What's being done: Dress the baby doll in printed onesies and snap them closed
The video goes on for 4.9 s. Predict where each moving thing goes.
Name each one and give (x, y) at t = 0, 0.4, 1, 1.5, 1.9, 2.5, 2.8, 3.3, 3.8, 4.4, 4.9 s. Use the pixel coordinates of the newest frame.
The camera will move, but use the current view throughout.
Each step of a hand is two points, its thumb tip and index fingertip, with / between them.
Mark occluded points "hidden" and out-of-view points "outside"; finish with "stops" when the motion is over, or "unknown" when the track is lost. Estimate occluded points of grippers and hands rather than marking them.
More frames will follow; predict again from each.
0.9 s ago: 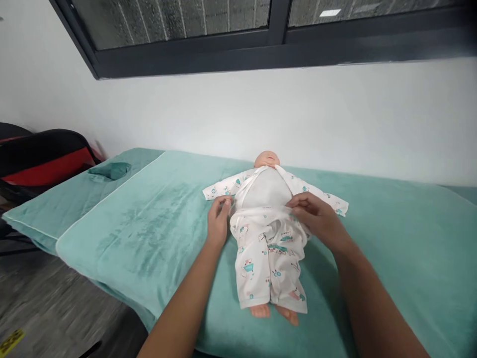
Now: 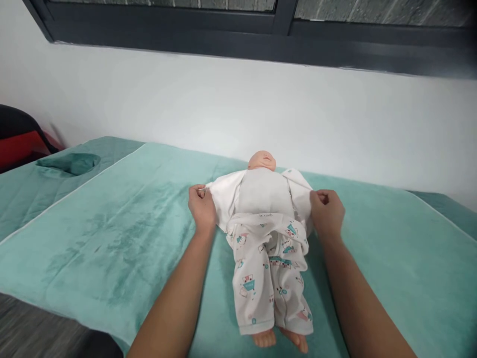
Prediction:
white printed baby pants: (270, 266) (269, 268) (268, 268) (268, 256) (267, 247) (267, 246) (269, 250) (272, 250) (270, 250) (269, 249) (270, 245)
white printed baby shirt: (262, 197) (265, 184) stops
left hand: (208, 191)/(207, 188) (249, 215)/(250, 216) (248, 216)/(244, 221) (242, 196)/(238, 201) (244, 178)/(241, 182) (241, 202)/(243, 200) (244, 205)/(244, 205) (244, 196)/(239, 200) (244, 193)/(243, 192) (243, 189)/(241, 191) (238, 175)/(237, 178)
right hand: (311, 194)/(312, 195) (290, 220)/(295, 223) (291, 231)/(300, 233) (291, 205)/(296, 209) (282, 183)/(289, 188) (290, 203)/(291, 208) (288, 208)/(290, 209) (288, 201)/(291, 194) (287, 200)/(289, 194) (289, 194)/(287, 191) (284, 184)/(283, 189)

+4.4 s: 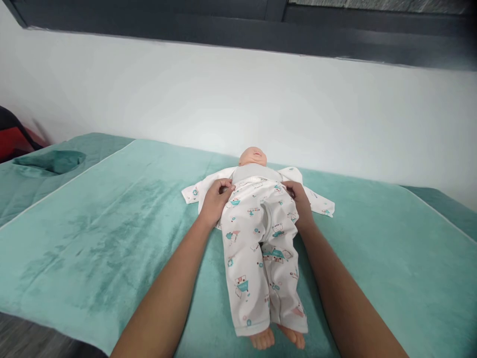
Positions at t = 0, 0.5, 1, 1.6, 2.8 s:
white printed baby pants: (262, 249) (263, 244) (263, 243) (263, 241) (265, 239)
left hand: (234, 188)/(233, 189) (230, 172)/(229, 176) (238, 174)/(238, 177) (235, 174)/(240, 170) (240, 202)/(242, 196)
right hand: (282, 192)/(281, 189) (278, 181)/(277, 187) (272, 177)/(273, 180) (273, 175)/(273, 174) (278, 201)/(273, 196)

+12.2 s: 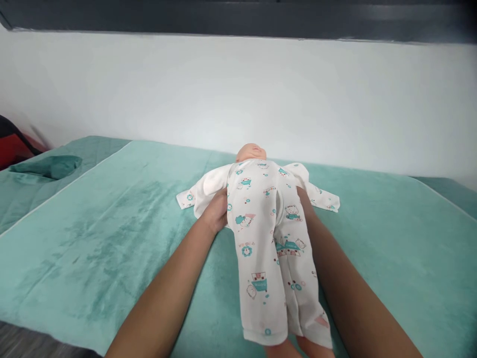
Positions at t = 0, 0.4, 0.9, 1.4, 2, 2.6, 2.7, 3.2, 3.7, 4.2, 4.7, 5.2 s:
white printed baby pants: (273, 243) (265, 239) (263, 241) (266, 245) (277, 266) (276, 309) (273, 302) (272, 279) stops
white printed baby shirt: (216, 183) (216, 183) (216, 183) (216, 183) (216, 183) (216, 183) (216, 183) (264, 209) (267, 210) (266, 214) (263, 223) (261, 217)
baby doll: (265, 202) (261, 201) (259, 203) (258, 214) stops
left hand: (245, 190)/(248, 189) (235, 193)/(236, 185) (237, 179)/(240, 171) (235, 297)/(240, 274) (258, 355)/(266, 338) outside outside (229, 239)/(234, 226) (241, 239)/(243, 224) (231, 246)/(231, 248) (207, 235)/(211, 228) (203, 222)/(202, 220)

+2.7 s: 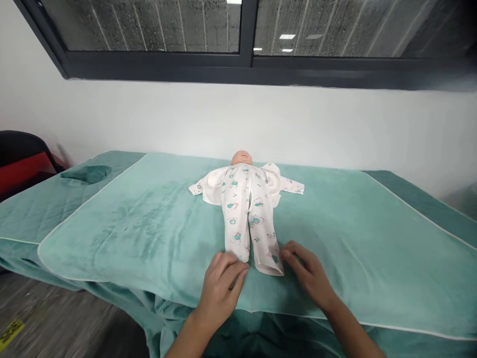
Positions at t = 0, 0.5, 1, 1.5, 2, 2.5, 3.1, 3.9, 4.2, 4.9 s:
white printed baby pants: (247, 214) (248, 234) stops
white printed baby shirt: (214, 185) (246, 185) (245, 185) (245, 187) (246, 193) (248, 193) (246, 192) (254, 189) (257, 190) (246, 189)
left hand: (239, 270)/(247, 266) (228, 210)/(231, 203) (236, 211)/(237, 202) (229, 214)/(229, 216) (213, 207)/(215, 204) (210, 201)/(209, 201) (213, 203)/(213, 201) (225, 208)/(230, 198) (224, 208)/(228, 196) (226, 203)/(231, 197)
right hand: (285, 253)/(284, 261) (266, 209)/(264, 206) (265, 212)/(262, 214) (266, 216)/(264, 218) (286, 214)/(281, 215) (277, 189)/(282, 193) (242, 170)/(242, 174) (223, 177)/(221, 174) (225, 169)/(224, 167) (245, 165)/(243, 160)

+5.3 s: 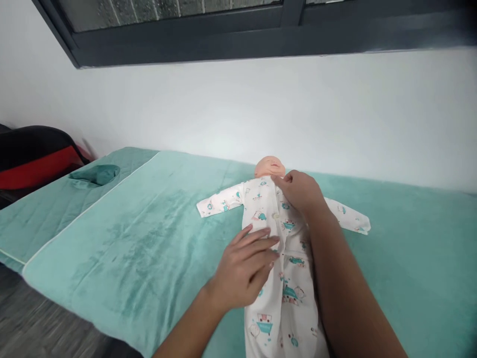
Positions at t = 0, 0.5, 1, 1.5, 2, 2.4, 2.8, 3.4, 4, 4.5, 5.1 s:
left hand: (266, 261)/(282, 258) (274, 176)/(276, 182) (271, 170)/(274, 173) (276, 174)/(275, 177) (274, 175)/(275, 179) (271, 174)/(276, 170) (269, 183)/(272, 184) (274, 187)/(272, 193) (276, 189)/(275, 191) (280, 190)/(276, 190) (276, 194)/(270, 186)
right hand: (276, 178)/(285, 187) (281, 175)/(279, 178) (282, 175)/(282, 176) (280, 179)/(278, 178) (277, 181)/(272, 182) (277, 190)/(272, 182) (285, 196)/(284, 195) (279, 200)/(283, 205) (282, 203)/(278, 197) (278, 205)/(275, 196) (273, 208)/(278, 193)

